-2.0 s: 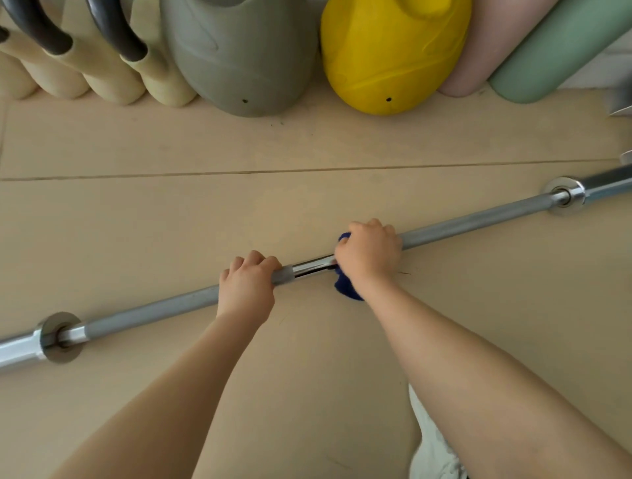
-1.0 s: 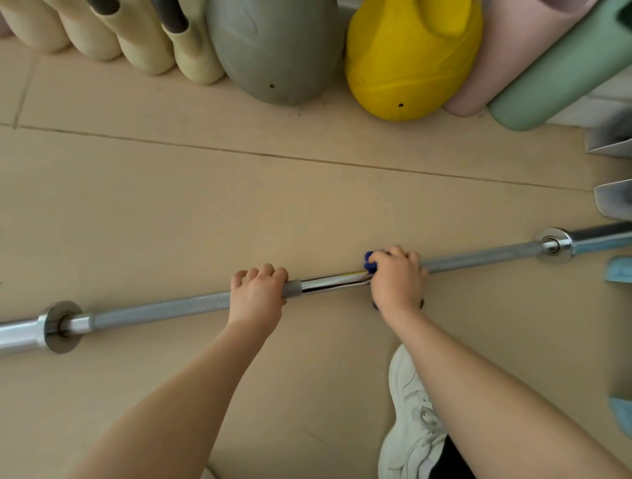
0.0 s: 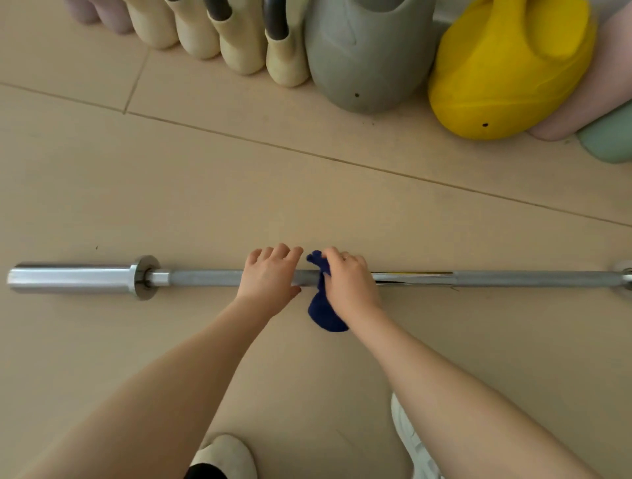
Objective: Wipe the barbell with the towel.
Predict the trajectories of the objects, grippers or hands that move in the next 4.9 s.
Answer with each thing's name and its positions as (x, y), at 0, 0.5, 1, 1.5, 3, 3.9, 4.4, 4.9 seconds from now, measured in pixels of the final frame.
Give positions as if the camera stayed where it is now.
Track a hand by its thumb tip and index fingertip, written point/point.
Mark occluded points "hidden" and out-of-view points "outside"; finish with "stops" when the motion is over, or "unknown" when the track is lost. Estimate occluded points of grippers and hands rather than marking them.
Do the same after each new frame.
blue towel: (322, 296) (285, 266) (305, 274) (318, 292) (237, 251) (170, 252) (177, 238) (184, 214)
steel barbell: (403, 278) (402, 277) (401, 259) (403, 260) (382, 254) (338, 254) (319, 240) (329, 216)
left hand: (303, 278)/(300, 241) (275, 301)/(266, 284) (267, 255)/(272, 247) (262, 256)/(269, 239) (189, 262)/(198, 223) (156, 279)/(161, 234) (158, 255)/(163, 220) (144, 250)/(145, 235)
right hand: (328, 264)/(322, 254) (293, 274)/(286, 266) (310, 263)/(302, 250) (315, 253)/(309, 237) (253, 278)/(245, 261) (170, 260)/(176, 244) (177, 263)/(175, 244) (182, 244)/(179, 223)

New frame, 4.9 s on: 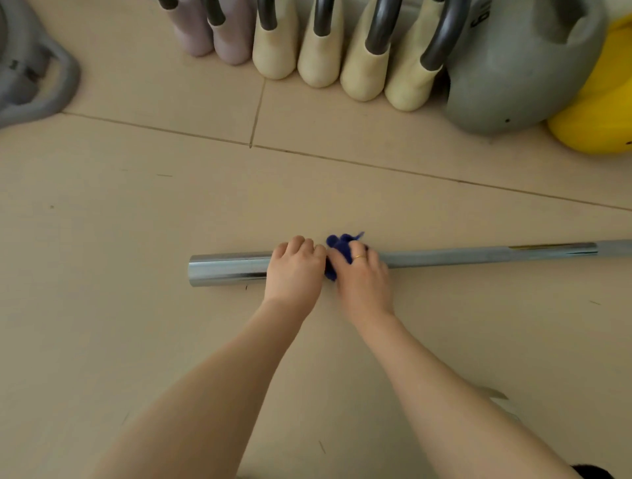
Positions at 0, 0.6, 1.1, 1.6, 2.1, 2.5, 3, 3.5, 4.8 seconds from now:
blue towel: (340, 249) (389, 255) (425, 247) (484, 256) (437, 234) (386, 265) (349, 284) (341, 301) (267, 286)
steel barbell: (554, 251) (560, 246) (565, 249) (569, 245) (567, 236) (565, 247) (525, 271) (501, 277) (451, 275)
left hand: (306, 289)/(311, 275) (305, 299)/(319, 271) (310, 289)/(320, 267) (312, 295)/(330, 277) (327, 249)/(338, 235) (325, 304)/(334, 273) (316, 290)/(322, 295) (238, 291)/(203, 243) (203, 296)/(201, 294)
right hand: (341, 280)/(335, 258) (399, 269)/(391, 252) (423, 265)/(419, 246) (491, 257)/(492, 241) (430, 257)/(425, 239) (394, 265)/(392, 248) (361, 286)/(350, 263) (354, 277)/(349, 256) (275, 264)/(266, 255)

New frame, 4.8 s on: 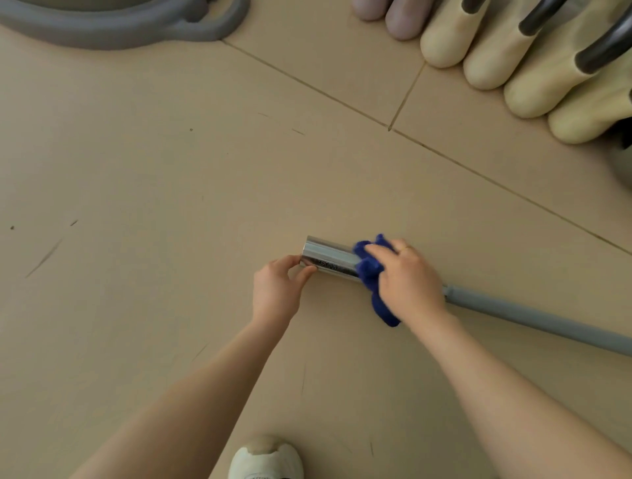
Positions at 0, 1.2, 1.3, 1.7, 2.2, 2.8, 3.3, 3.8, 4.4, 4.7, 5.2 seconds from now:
blue towel: (372, 275) (307, 242) (318, 264) (341, 264) (374, 290) (357, 273) (389, 245) (358, 228) (354, 216) (409, 240) (417, 243)
steel barbell: (617, 343) (593, 329) (593, 331) (585, 331) (597, 350) (623, 353) (613, 315) (625, 301) outside outside outside
left hand: (310, 262)/(304, 259) (283, 260)/(309, 248) (281, 261)/(306, 250) (292, 262)/(304, 255) (306, 271)/(301, 252) (310, 250)/(301, 235) (309, 231)/(311, 222) (309, 226)/(319, 221) (313, 206)/(318, 207) (312, 209)/(318, 210) (309, 208)/(306, 206)
right hand: (392, 257)/(379, 244) (317, 263)/(307, 247) (325, 244)/(311, 231) (352, 232)/(344, 234) (376, 265)/(365, 267) (386, 283)/(377, 266) (406, 254)/(407, 232) (363, 239)/(360, 222) (385, 235)/(378, 212) (420, 254)/(413, 243) (437, 229)/(420, 215)

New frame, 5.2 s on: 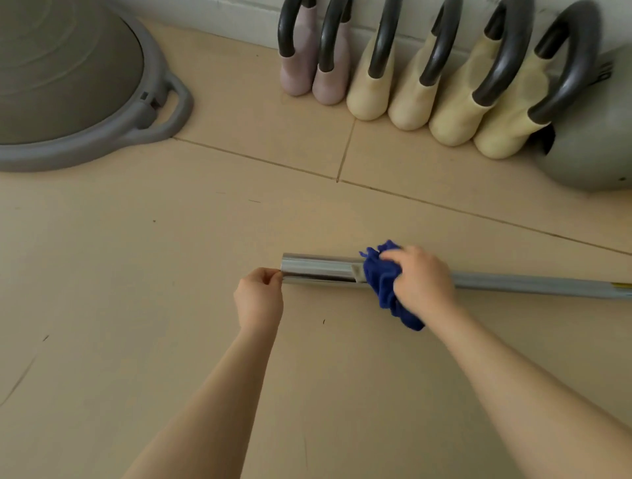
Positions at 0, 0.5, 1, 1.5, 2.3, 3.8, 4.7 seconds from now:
blue towel: (385, 281) (394, 289) (395, 296) (399, 299) (540, 279) (421, 281) (488, 293)
steel barbell: (622, 290) outside outside outside outside outside outside
left hand: (275, 272)/(274, 269) (376, 300)/(377, 262) (358, 328)/(371, 289) (360, 295)/(372, 272) (416, 295)/(417, 262) (401, 291)/(406, 270) (395, 290)/(400, 265)
right hand: (399, 264)/(381, 254) (400, 258)/(379, 251) (410, 280)/(382, 272) (412, 296)/(388, 271) (543, 282)/(548, 263) (428, 301)/(430, 278) (505, 285)/(498, 284)

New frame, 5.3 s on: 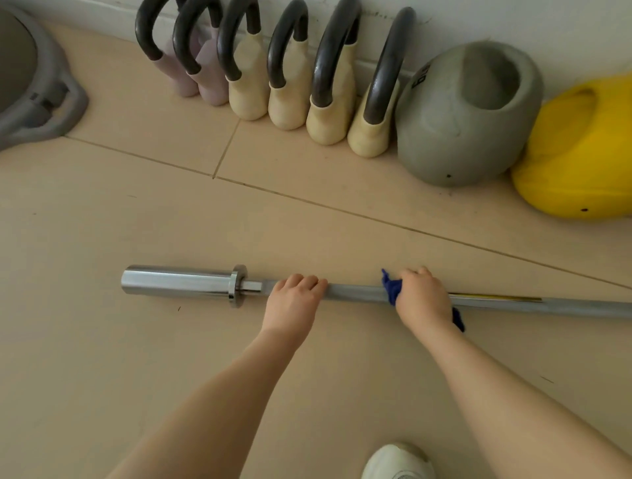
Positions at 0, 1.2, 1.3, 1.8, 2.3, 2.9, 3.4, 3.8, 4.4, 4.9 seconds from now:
blue towel: (394, 289) (410, 297) (398, 283) (308, 283) (249, 280) (320, 273) (334, 256) (298, 253) (397, 264) (406, 273)
steel barbell: (494, 302) (496, 301) (494, 300) (491, 302) (482, 301) (473, 289) (469, 275) (475, 272) (481, 276) (489, 291)
left hand: (311, 315)/(324, 292) (306, 290)/(317, 280) (303, 304)/(314, 292) (256, 293)/(258, 258) (232, 334)/(240, 278) (241, 279)/(243, 237) (240, 267)/(247, 232) (236, 285)/(246, 250) (288, 294)/(296, 257) (316, 290)/(327, 271)
right hand: (404, 284)/(401, 282) (424, 292)/(422, 282) (398, 289)/(396, 280) (322, 286)/(311, 278) (260, 281)/(257, 274) (331, 275)/(330, 270) (344, 270)/(338, 257) (308, 264)/(301, 248) (411, 280)/(406, 262) (417, 289)/(407, 278)

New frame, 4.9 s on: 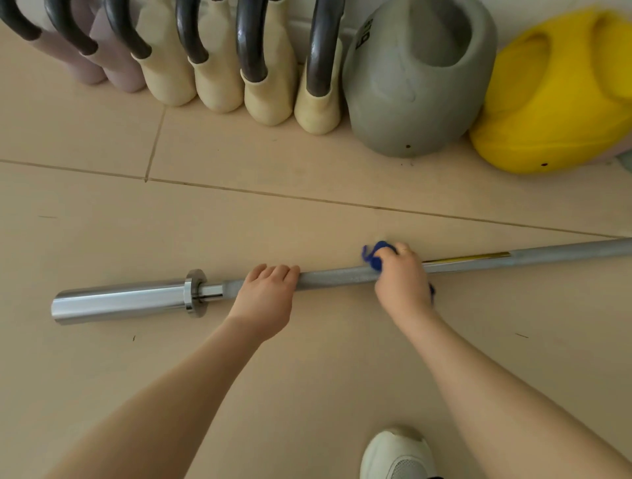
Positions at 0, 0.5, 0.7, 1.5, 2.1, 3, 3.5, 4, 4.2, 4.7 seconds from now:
blue towel: (378, 256) (363, 284) (376, 294) (327, 351) (219, 355) (250, 334) (286, 309) (325, 294) (316, 291) (389, 286)
steel barbell: (462, 264) (468, 294) (469, 304) (471, 332) (463, 364) (456, 348) (459, 319) (460, 304) (461, 298) (470, 291)
left hand: (285, 291)/(295, 268) (271, 349)/(287, 317) (267, 363)/(289, 330) (219, 375)/(222, 310) (216, 399)/(211, 317) (198, 355)/(192, 319) (209, 360)/(219, 337) (194, 342)/(215, 317) (220, 343)/(237, 314) (275, 335)/(302, 305)
right hand: (391, 272)/(380, 261) (375, 293)/(359, 288) (386, 300)/(373, 297) (268, 327)/(270, 320) (232, 354)/(224, 347) (266, 339)/(265, 330) (302, 320)/(293, 311) (345, 314)/(332, 293) (324, 313)/(315, 293) (404, 301)/(393, 280)

